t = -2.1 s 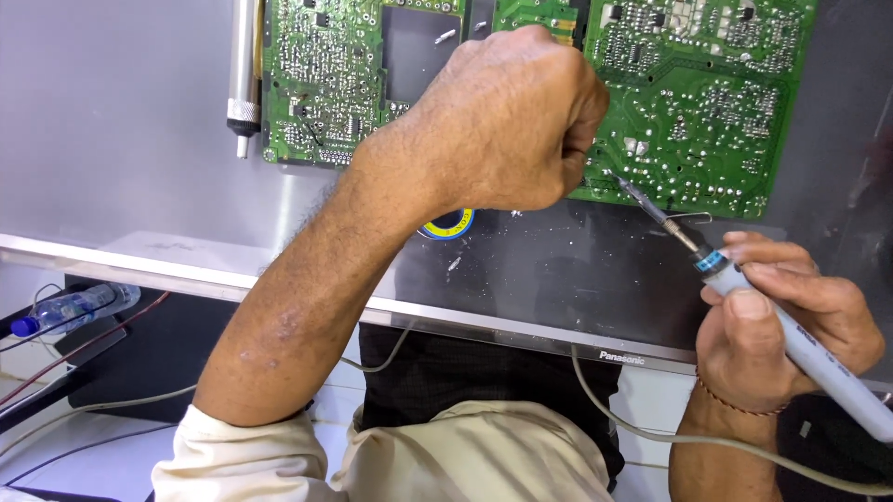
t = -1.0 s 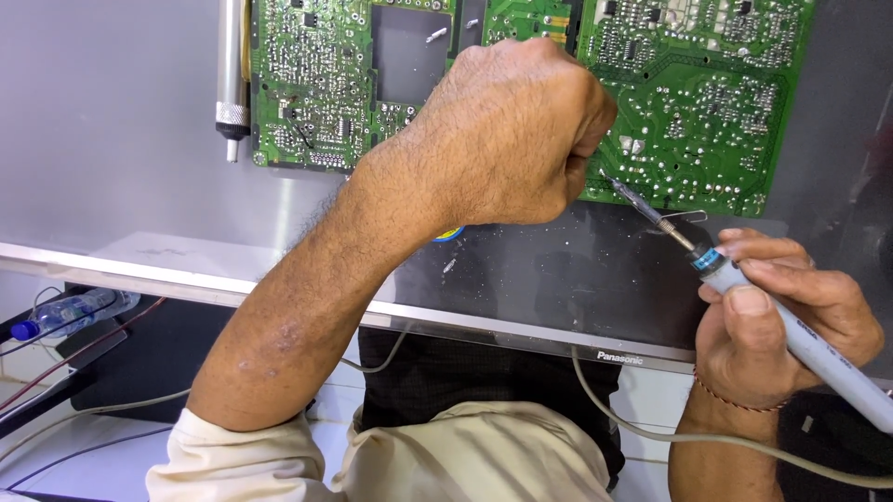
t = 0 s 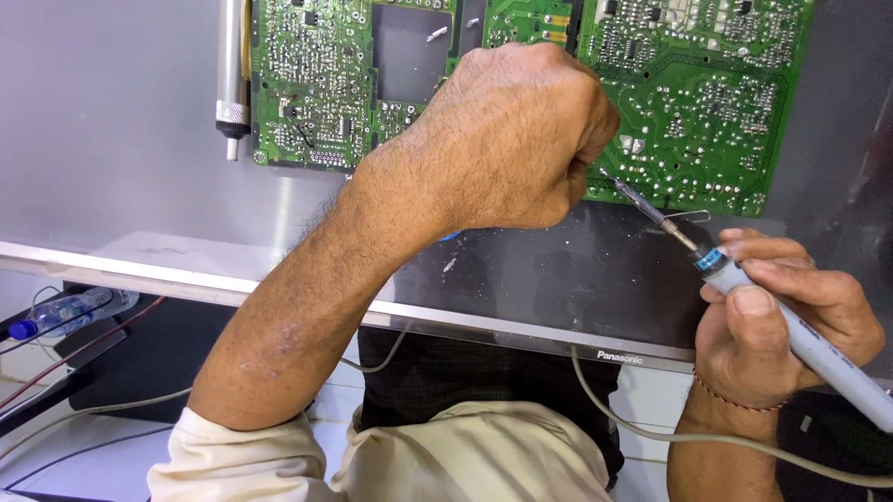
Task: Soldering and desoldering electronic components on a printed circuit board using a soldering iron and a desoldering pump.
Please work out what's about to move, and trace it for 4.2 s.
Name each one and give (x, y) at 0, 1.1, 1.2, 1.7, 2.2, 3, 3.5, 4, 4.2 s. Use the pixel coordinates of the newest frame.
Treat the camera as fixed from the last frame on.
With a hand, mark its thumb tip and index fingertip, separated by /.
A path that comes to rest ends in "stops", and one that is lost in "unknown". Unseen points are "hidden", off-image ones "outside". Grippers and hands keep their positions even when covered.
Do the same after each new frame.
grey-blue soldering iron: (730, 280) (726, 275) (726, 275) (726, 272) (728, 272) (767, 272) (784, 210) (744, 224) (746, 224)
thin solder wire: (601, 170) (599, 169) (598, 167) (596, 166) (594, 165) (596, 149) (572, 138) (570, 150) (570, 149)
left hand: (551, 166)/(551, 168) (554, 165)/(556, 161) (546, 159)/(552, 162) (540, 153)/(549, 163) (550, 152)/(548, 157) (543, 137)/(549, 142) (516, 136)/(531, 156) (534, 146)/(524, 152) (536, 146)/(525, 155)
right hand: (743, 287)/(761, 278) (735, 287)/(757, 275) (737, 282)/(757, 274) (744, 278)/(759, 269) (741, 283)/(759, 274) (790, 299)/(799, 268) (821, 230)/(816, 201) (764, 240)/(777, 216) (766, 240)/(781, 219)

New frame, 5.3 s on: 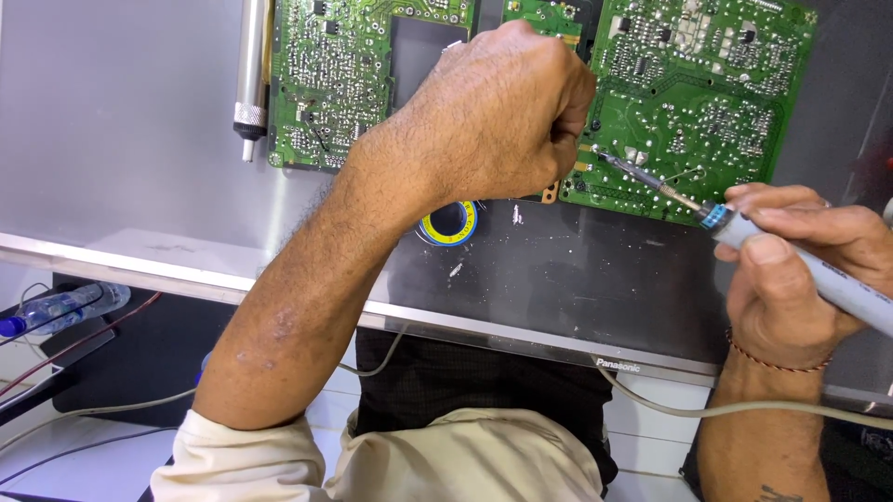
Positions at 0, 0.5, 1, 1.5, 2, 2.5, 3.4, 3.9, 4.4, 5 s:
left hand: (525, 140)/(534, 153) (542, 149)/(533, 151) (536, 146)/(538, 148) (546, 144)/(542, 148) (541, 142)/(547, 144) (545, 130)/(544, 155) (530, 133)/(537, 142) (545, 140)/(538, 145) (546, 145)/(542, 145) (544, 150)/(545, 151)

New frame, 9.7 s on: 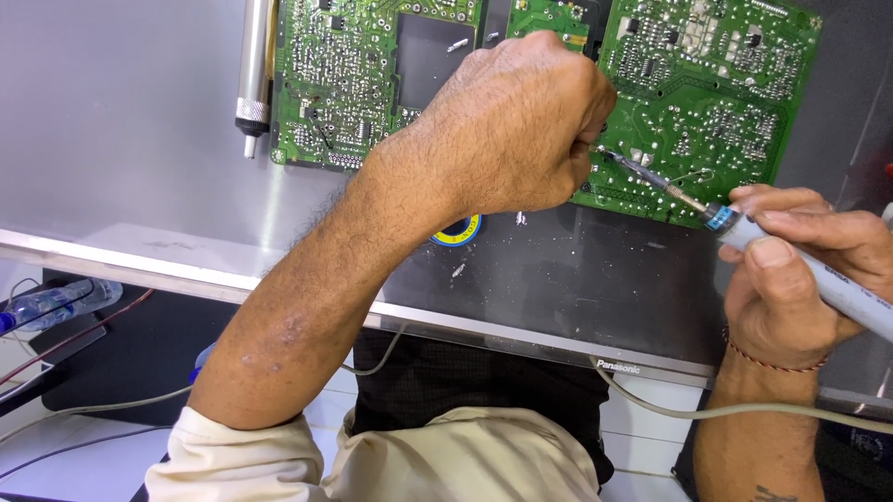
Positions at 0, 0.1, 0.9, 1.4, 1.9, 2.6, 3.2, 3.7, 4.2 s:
grey-blue soldering iron: (742, 233) (739, 232) (739, 233) (742, 232) (741, 233) (748, 234) (825, 194) (850, 95) (869, 97)
thin solder wire: (594, 146) (594, 147) (594, 145) (594, 145) (593, 145) (596, 144) (613, 127) (720, 65) (678, 98)
left hand: (559, 154)/(559, 149) (558, 155)/(558, 148) (556, 148)/(555, 143) (554, 149)/(555, 148) (553, 150)/(550, 147) (553, 142)/(553, 150) (571, 121)/(576, 151) (684, 69)/(694, 86) (661, 96)/(660, 103)
right hand: (761, 246)/(777, 230) (759, 247)/(775, 231) (759, 247)/(775, 231) (759, 246)/(774, 233) (759, 247)/(775, 231) (770, 250)/(784, 228) (829, 215)/(823, 195) (869, 91)/(852, 69) (866, 107)/(849, 99)

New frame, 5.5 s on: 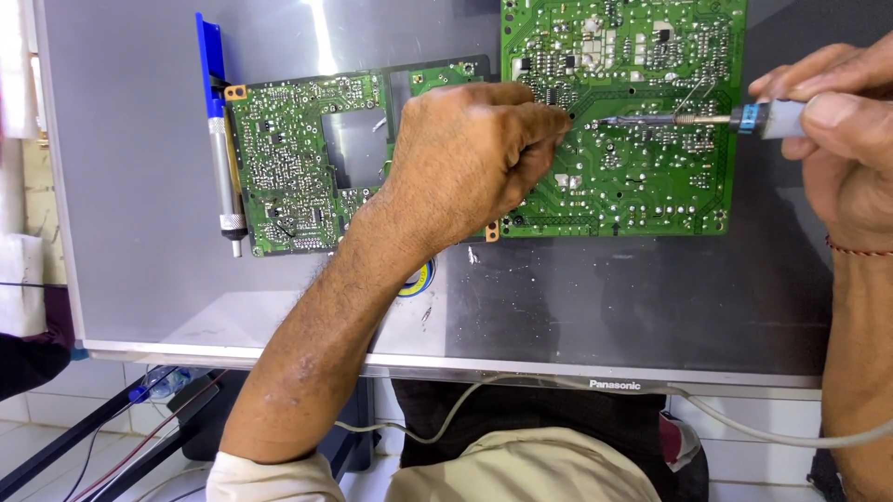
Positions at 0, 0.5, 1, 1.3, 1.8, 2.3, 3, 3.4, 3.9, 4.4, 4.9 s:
grey-blue soldering iron: (779, 119) (774, 121) (771, 121) (769, 122) (766, 123) (770, 122) (768, 124) (772, 125) (762, 142) (756, 150) (763, 140)
left hand: (552, 130)/(562, 128) (531, 132)/(554, 147) (533, 132)/(548, 148) (523, 137)/(542, 160) (532, 134)/(554, 146) (530, 139)/(553, 152) (537, 138)/(549, 150) (533, 141)/(548, 152) (533, 140)/(547, 152) (534, 138)/(555, 147) (531, 128)/(552, 141)
right hand: (817, 103)/(808, 88) (811, 107)/(807, 94) (809, 111)/(803, 92) (808, 109)/(800, 92) (801, 113)/(802, 97) (805, 115)/(798, 97) (804, 123)/(800, 102) (806, 122)/(799, 102) (783, 146)/(798, 118) (775, 159)/(791, 131) (788, 140)/(800, 113)

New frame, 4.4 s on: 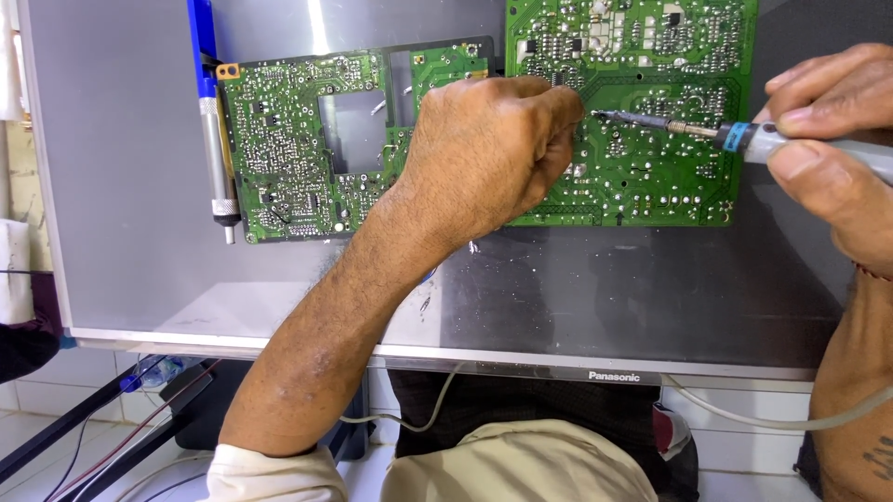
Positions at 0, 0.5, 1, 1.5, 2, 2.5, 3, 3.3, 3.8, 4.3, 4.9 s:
grey-blue soldering iron: (762, 142) (768, 132) (776, 133) (780, 132) (786, 129) (783, 133) (785, 132) (785, 134) (793, 134) (780, 144) (784, 134)
left hand: (537, 126)/(558, 136) (535, 116)/(556, 130) (538, 115)/(549, 131) (539, 114)/(543, 132) (546, 113)/(552, 114) (554, 108)/(551, 114) (548, 113)/(553, 111) (549, 113)/(552, 110) (547, 116)/(552, 112) (558, 111)/(559, 104) (561, 118)/(562, 129)
right hand: (781, 151)/(799, 123) (794, 132)/(808, 105) (803, 134)/(817, 107) (811, 134)/(817, 107) (820, 133)/(830, 107) (815, 134)/(824, 107) (816, 140)/(823, 109) (815, 138)/(824, 109) (826, 138)/(830, 113) (801, 153)/(817, 126) (804, 135)/(820, 110)

